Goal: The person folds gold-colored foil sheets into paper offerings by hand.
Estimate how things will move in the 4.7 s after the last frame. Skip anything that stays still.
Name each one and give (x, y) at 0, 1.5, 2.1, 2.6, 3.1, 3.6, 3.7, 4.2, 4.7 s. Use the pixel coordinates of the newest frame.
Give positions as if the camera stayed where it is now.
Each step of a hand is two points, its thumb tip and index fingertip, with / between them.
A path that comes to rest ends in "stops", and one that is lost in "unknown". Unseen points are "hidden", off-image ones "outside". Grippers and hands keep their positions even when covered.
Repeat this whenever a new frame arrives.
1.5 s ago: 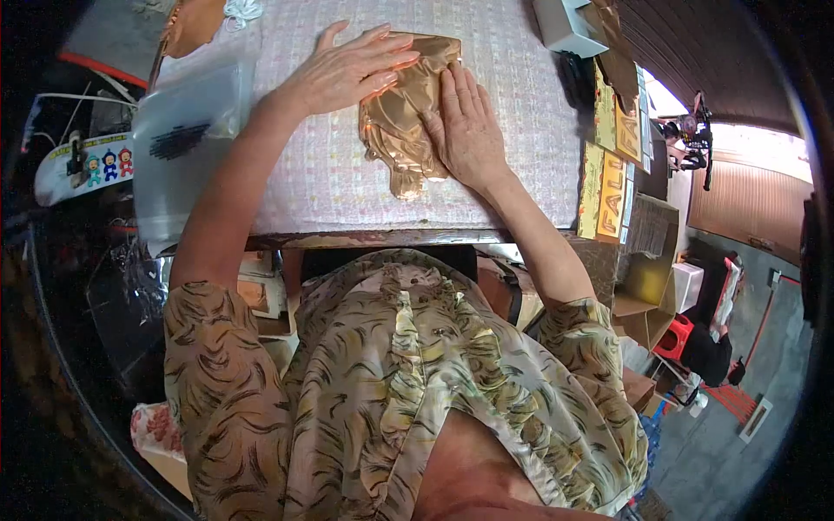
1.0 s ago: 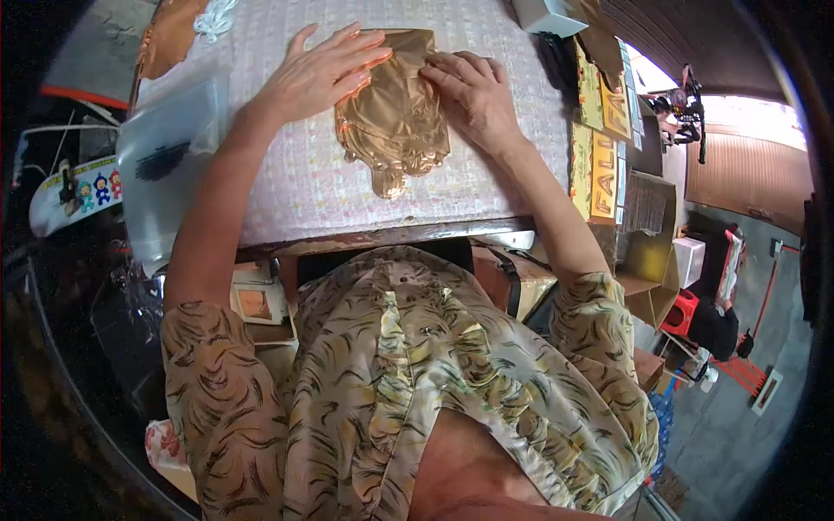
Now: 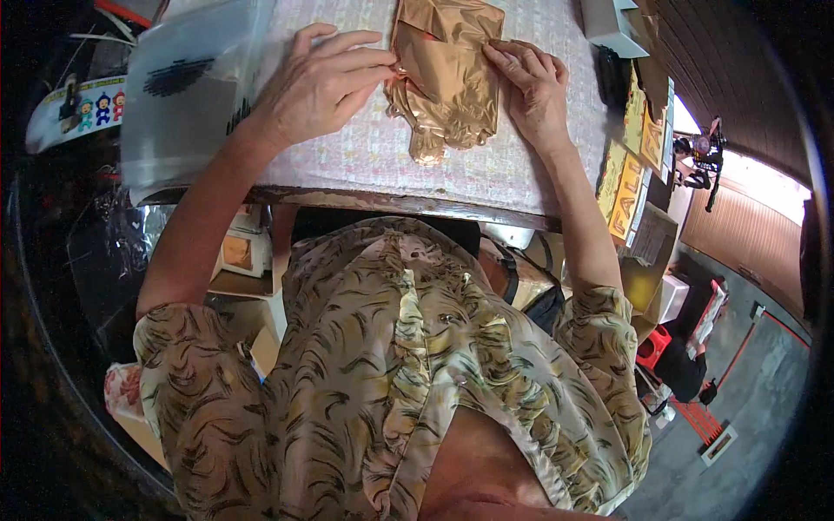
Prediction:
gold foil sheet: (446, 72) (448, 69) (452, 66) (459, 60) (456, 35) (446, 64) (446, 63) (449, 33) (447, 30)
left hand: (372, 83)/(388, 70) (365, 82)/(395, 82) (380, 83)/(414, 57) (394, 80)/(421, 70) (390, 47)/(412, 27) (382, 65)/(395, 47) (385, 64)/(398, 54) (398, 60)/(383, 58) (394, 55)/(384, 49)
right hand: (502, 70)/(484, 48) (499, 74)/(491, 48) (505, 80)/(491, 61) (511, 82)/(491, 58) (487, 78)/(489, 57) (498, 86)/(493, 72) (502, 91)/(491, 71) (490, 74)/(492, 75) (483, 73)/(497, 76)

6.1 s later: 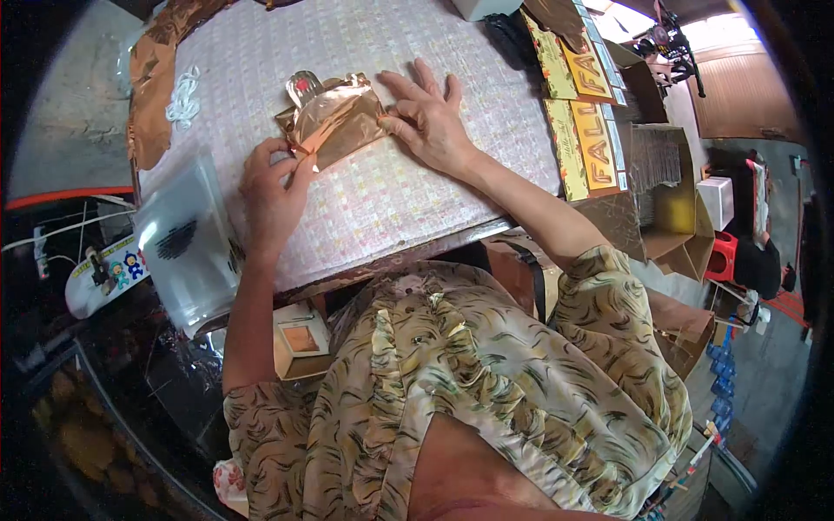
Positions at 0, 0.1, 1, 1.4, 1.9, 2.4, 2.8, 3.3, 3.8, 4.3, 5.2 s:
left hand: (309, 162)/(302, 161) (307, 163)/(302, 161) (308, 166)/(302, 168) (323, 157)/(318, 114) (323, 162)/(313, 115) (286, 136)/(290, 103) (290, 126)/(287, 112) (288, 116)/(284, 110) (282, 114)/(284, 99) (282, 114)/(282, 111) (277, 127)/(279, 89)
right hand: (382, 125)/(388, 121) (382, 125)/(390, 122) (343, 187)/(353, 116) (344, 187)/(352, 115) (347, 187)/(351, 119) (346, 185)/(348, 118) (347, 186)/(337, 125) unknown

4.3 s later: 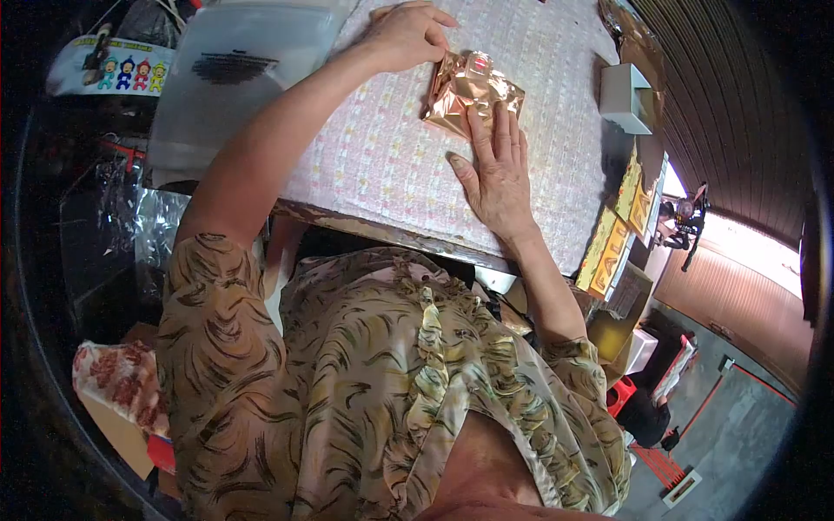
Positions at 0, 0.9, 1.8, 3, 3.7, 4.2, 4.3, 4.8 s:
gold foil sheet: (473, 96) (477, 102) (483, 105) (471, 141) (475, 132) stops
left hand: (436, 51)/(434, 48) (457, 63)/(491, 41) (447, 120)/(470, 62) (420, 137)/(439, 94) (436, 54)/(437, 40) (439, 63)/(439, 45) stops
right hand: (452, 157)/(473, 107) (451, 160)/(475, 108) (454, 162)/(494, 113) (498, 174)/(503, 154) stops

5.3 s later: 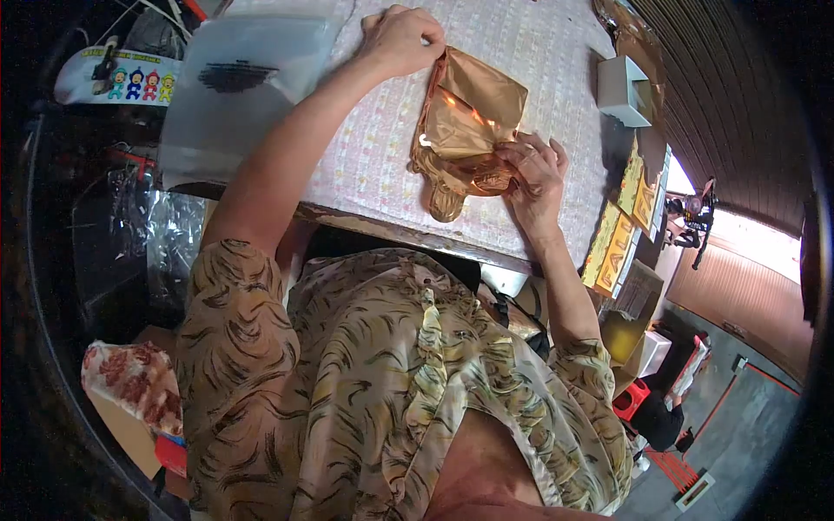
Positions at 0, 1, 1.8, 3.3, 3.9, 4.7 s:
left hand: (435, 47)/(431, 45) (454, 67)/(441, 43) (460, 88)/(484, 87) (393, 123)/(419, 119) (415, 111)/(463, 110) (417, 149)/(444, 131)

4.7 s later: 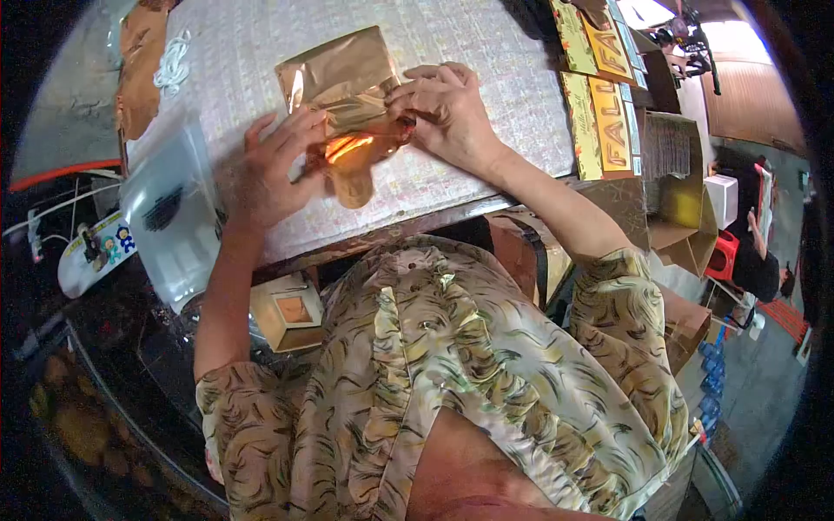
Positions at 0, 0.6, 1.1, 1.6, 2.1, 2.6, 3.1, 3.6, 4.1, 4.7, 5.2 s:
gold foil sheet: (345, 111) (344, 101) (345, 100) (344, 93) (357, 107) (361, 115) (354, 117) (350, 118) (356, 116) (359, 121) (352, 112)
left hand: (314, 166)/(319, 136) (306, 156)/(315, 140) (307, 152)/(314, 141) (305, 153)/(317, 133) (309, 90)/(327, 63) (360, 70)/(387, 47) (357, 72)/(384, 50) (283, 45)/(290, 28) (299, 55)/(295, 30) (337, 91)/(335, 43) (278, 71)/(281, 60)
right hand: (410, 120)/(397, 107) (406, 117)/(402, 103) (407, 119)/(406, 102) (404, 117)/(401, 108) (399, 121)/(393, 106) (407, 127)/(400, 118) (403, 125)/(381, 101) (406, 121)/(385, 112) (408, 118)/(385, 112) (410, 118)/(385, 109) (406, 122)/(392, 111)

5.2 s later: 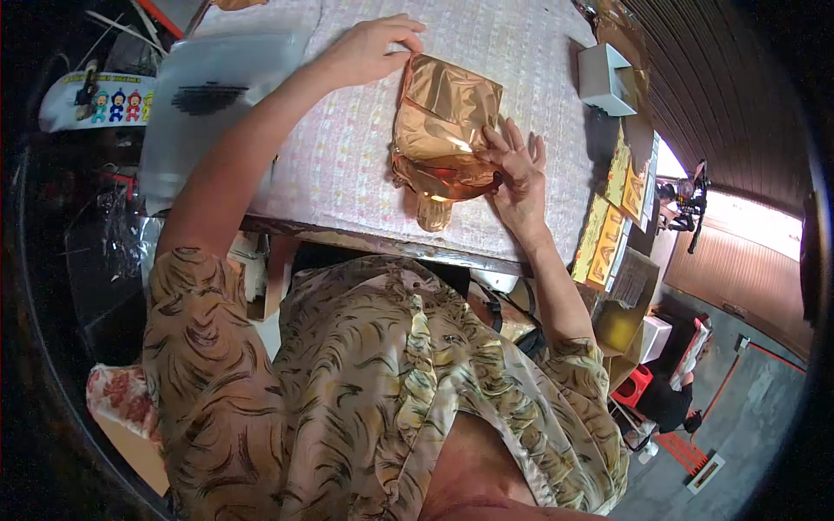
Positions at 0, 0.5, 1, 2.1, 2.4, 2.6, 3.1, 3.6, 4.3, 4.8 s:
left hand: (407, 56)/(415, 50) (407, 73)/(432, 53) (407, 54)/(408, 47) (399, 53)/(419, 46) (444, 82)/(479, 64) (465, 119)/(495, 105) (461, 127)/(495, 111) (416, 66)/(449, 52) (393, 151)/(404, 147) (395, 149)/(411, 142)
right hand: (484, 170)/(479, 155) (486, 170)/(480, 155) (482, 175)/(480, 159) (485, 176)/(478, 155) (491, 177)/(484, 157) (488, 171)/(484, 155) (486, 178)/(486, 154) (485, 174)/(480, 154) (483, 173)/(478, 154) (505, 176)/(497, 131)

